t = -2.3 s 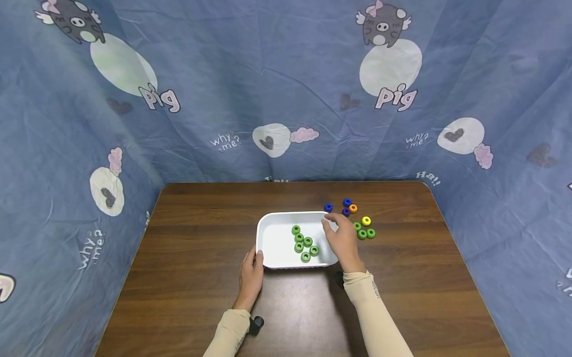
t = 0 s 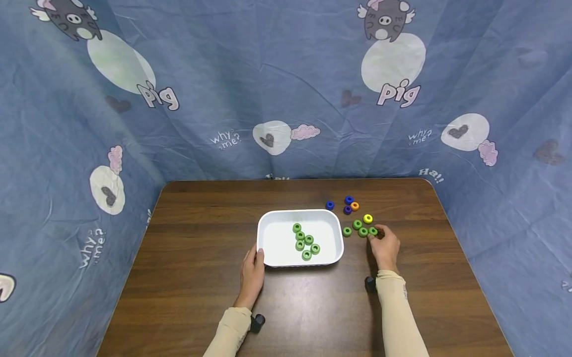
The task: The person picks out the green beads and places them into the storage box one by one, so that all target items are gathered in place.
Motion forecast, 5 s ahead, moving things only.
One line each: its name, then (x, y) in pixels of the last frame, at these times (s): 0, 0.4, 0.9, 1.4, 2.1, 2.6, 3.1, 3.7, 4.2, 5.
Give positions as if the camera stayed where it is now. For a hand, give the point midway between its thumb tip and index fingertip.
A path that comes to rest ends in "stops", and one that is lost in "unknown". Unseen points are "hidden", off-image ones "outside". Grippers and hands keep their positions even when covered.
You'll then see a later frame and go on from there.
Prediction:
green ring bead: (373, 231) (373, 232) (373, 233) (375, 233) (376, 219) (366, 216) (349, 220) (330, 228) (323, 233) (317, 237)
right hand: (364, 229) (363, 230) (363, 231) (364, 231) (366, 218) (356, 215) (339, 219) (321, 227) (312, 231) (307, 236)

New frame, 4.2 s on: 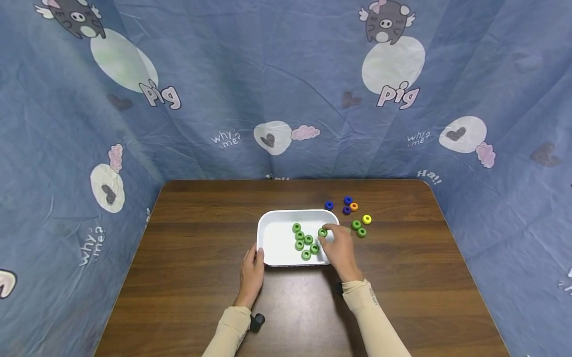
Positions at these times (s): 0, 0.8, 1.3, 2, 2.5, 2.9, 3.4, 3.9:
green ring bead: (323, 233) (317, 237) (315, 237) stops
right hand: (312, 231) (307, 236) (306, 236) (304, 237) (303, 238) (303, 239) (303, 233) (314, 217)

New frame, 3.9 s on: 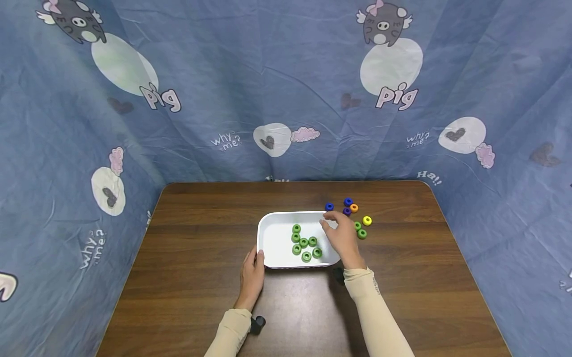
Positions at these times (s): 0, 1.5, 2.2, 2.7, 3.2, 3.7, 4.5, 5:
green ring bead: (362, 234) (362, 233) (361, 233) (362, 234) (362, 234) (362, 234) (362, 230) (360, 221)
right hand: (314, 218) (352, 231) (352, 232) (352, 232) (351, 232) (351, 232) (351, 229) (349, 221)

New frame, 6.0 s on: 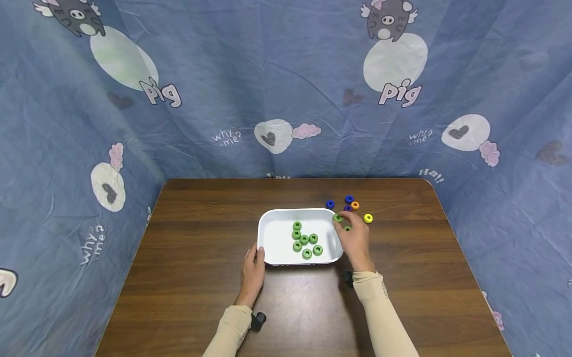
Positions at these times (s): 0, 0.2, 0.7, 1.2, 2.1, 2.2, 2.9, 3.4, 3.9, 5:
green ring bead: (338, 218) (331, 218) (320, 222) (312, 226) stops
right hand: (328, 217) (321, 218) (309, 222) (301, 225) (299, 228) (300, 228) (300, 229) (302, 221) (311, 214) (340, 225)

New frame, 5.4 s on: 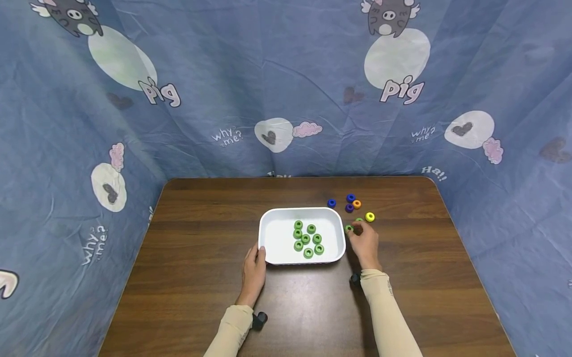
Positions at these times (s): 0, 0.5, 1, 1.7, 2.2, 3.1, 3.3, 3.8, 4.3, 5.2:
green ring bead: (349, 228) (349, 228) (349, 229) (348, 229) (349, 230) (351, 228) (351, 224) (349, 215) (337, 218) (320, 224)
right hand: (340, 227) (339, 227) (339, 228) (339, 229) (339, 229) (340, 227) (342, 223) (339, 214) (327, 217) (310, 223)

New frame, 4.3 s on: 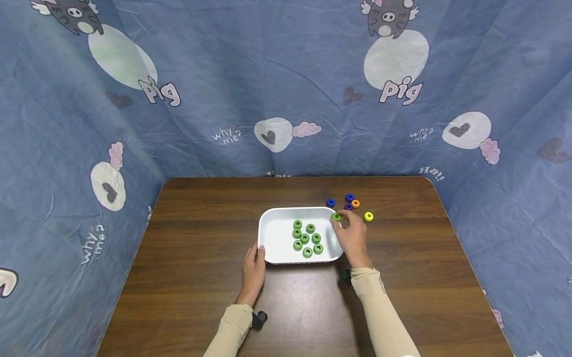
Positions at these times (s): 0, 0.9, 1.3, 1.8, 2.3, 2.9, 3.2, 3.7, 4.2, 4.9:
green ring bead: (336, 217) (320, 223) (318, 225) (316, 227) stops
right hand: (326, 216) (309, 223) (308, 225) (306, 228) (305, 228) (305, 228) (306, 223) (318, 209) (336, 212) (348, 218)

